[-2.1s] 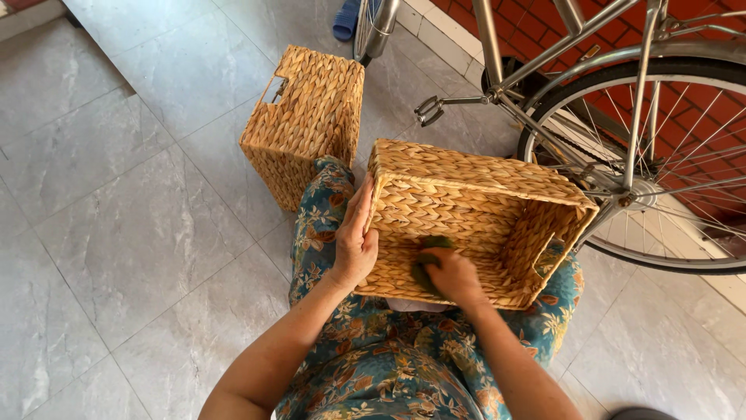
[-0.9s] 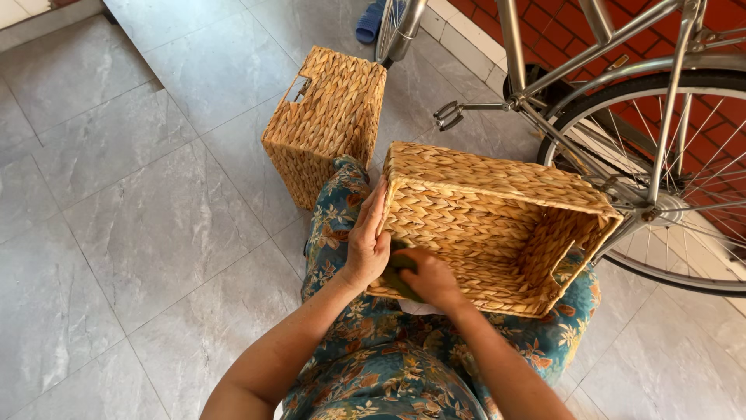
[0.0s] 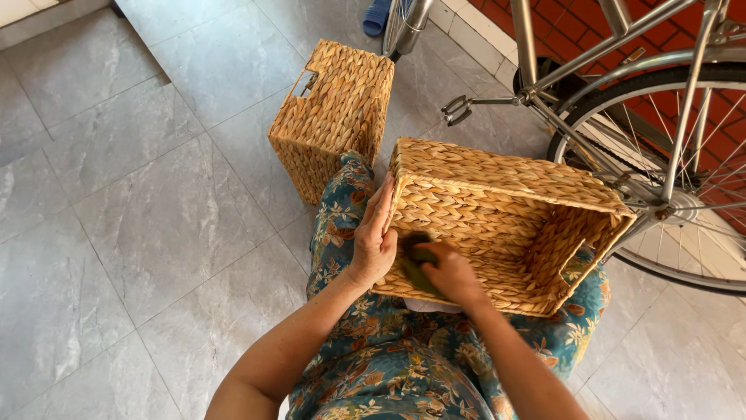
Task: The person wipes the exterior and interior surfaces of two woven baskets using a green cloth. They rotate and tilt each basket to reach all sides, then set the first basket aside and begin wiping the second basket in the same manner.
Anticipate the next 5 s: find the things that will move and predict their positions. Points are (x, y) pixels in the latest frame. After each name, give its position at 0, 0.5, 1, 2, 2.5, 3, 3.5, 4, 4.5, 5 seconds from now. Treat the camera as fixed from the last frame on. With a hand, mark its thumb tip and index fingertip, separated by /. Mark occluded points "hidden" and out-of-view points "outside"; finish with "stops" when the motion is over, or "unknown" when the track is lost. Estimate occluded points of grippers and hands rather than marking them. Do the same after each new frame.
woven basket, medium: (504, 228) (495, 225) (502, 223) (486, 215) (523, 215) (561, 206) (638, 242) (626, 264) (586, 257) outside
green cloth: (416, 260) (462, 270) (447, 272) (410, 283) (396, 269) (502, 301) (636, 383) outside (633, 401) outside
left hand: (386, 225)/(389, 181) (388, 223)/(391, 182) (385, 225)/(388, 183) (380, 219)/(377, 171) (426, 235)/(442, 164) (516, 278)/(547, 218) (411, 195)/(416, 184) (435, 231)/(438, 223) (442, 229)/(443, 204) (442, 232)/(451, 215)
right hand: (422, 263)/(416, 243) (464, 273)/(463, 257) (457, 282)/(451, 259) (396, 282)/(401, 253) (374, 278)/(396, 242) (486, 274)/(498, 249) (652, 362)/(657, 341) (709, 400)/(706, 379) (647, 370)/(639, 338) outside

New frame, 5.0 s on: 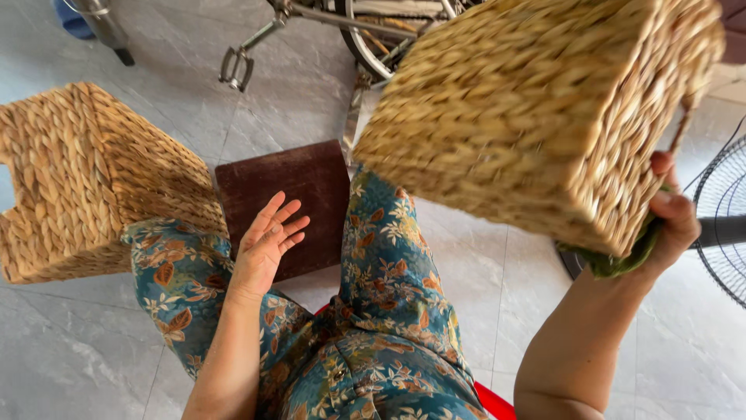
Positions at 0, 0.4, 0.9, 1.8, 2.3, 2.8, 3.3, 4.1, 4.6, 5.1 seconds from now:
woven basket, medium: (548, 117) (555, 141) (592, 131) (478, 162) stops
green cloth: (624, 254) (574, 215) (572, 184) (508, 193) (447, 157) (219, 238) (214, 262) (208, 255) (318, 206) (413, 180)
woven basket, small: hidden hidden hidden hidden hidden hidden hidden outside outside (239, 215)
left hand: (276, 226)/(281, 195) (270, 227)/(274, 203) (258, 231)/(262, 207) (205, 220)/(194, 199) (10, 229)/outside (66, 233)/(90, 230) (106, 235)/(118, 233) outside outside (188, 239)/(175, 243)
right hand: (655, 196)/(649, 173) (590, 181)/(590, 166) (595, 162)/(603, 152) (512, 160)/(507, 157) (463, 130)/(459, 124) (194, 220)/(170, 179) (191, 259)/(132, 222) (180, 233)/(153, 205) (314, 163)/(300, 163) (435, 136)/(408, 136)

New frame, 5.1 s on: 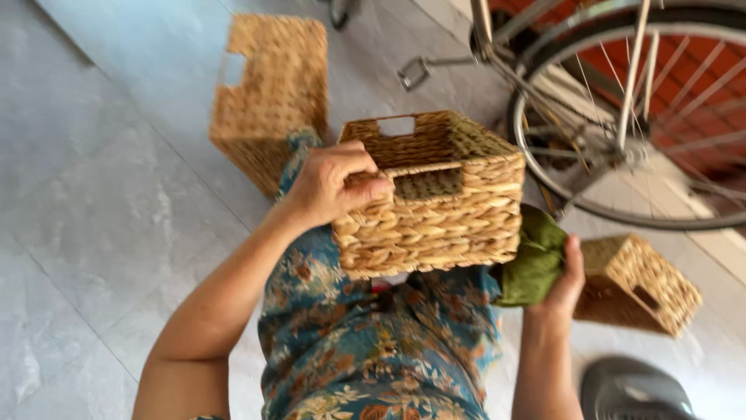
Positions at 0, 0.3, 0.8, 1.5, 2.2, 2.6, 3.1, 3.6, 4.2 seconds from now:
green cloth: (530, 259) (514, 279) (427, 219) (493, 228) (438, 227) (480, 203) (503, 212) (341, 224) (470, 224)
woven basket, small: (429, 192) (424, 200) (424, 202) (416, 199) (420, 193) (413, 195) (413, 191) (423, 191) (421, 188)
left hand: (387, 184)/(369, 180) (374, 169)/(363, 181) (384, 171)/(379, 178) (382, 167)/(381, 168) (383, 167)/(380, 171) (386, 167)/(385, 173) (381, 162)/(370, 182) (375, 146)/(378, 169) (391, 152)/(369, 174)
right hand: (577, 237)/(550, 223) (554, 250)/(530, 239) (402, 257)/(405, 223) (477, 258)/(474, 235) (431, 257)/(424, 240) (464, 224)/(465, 198) (504, 219)/(511, 192) (325, 271)/(318, 244) (456, 256)/(446, 236)

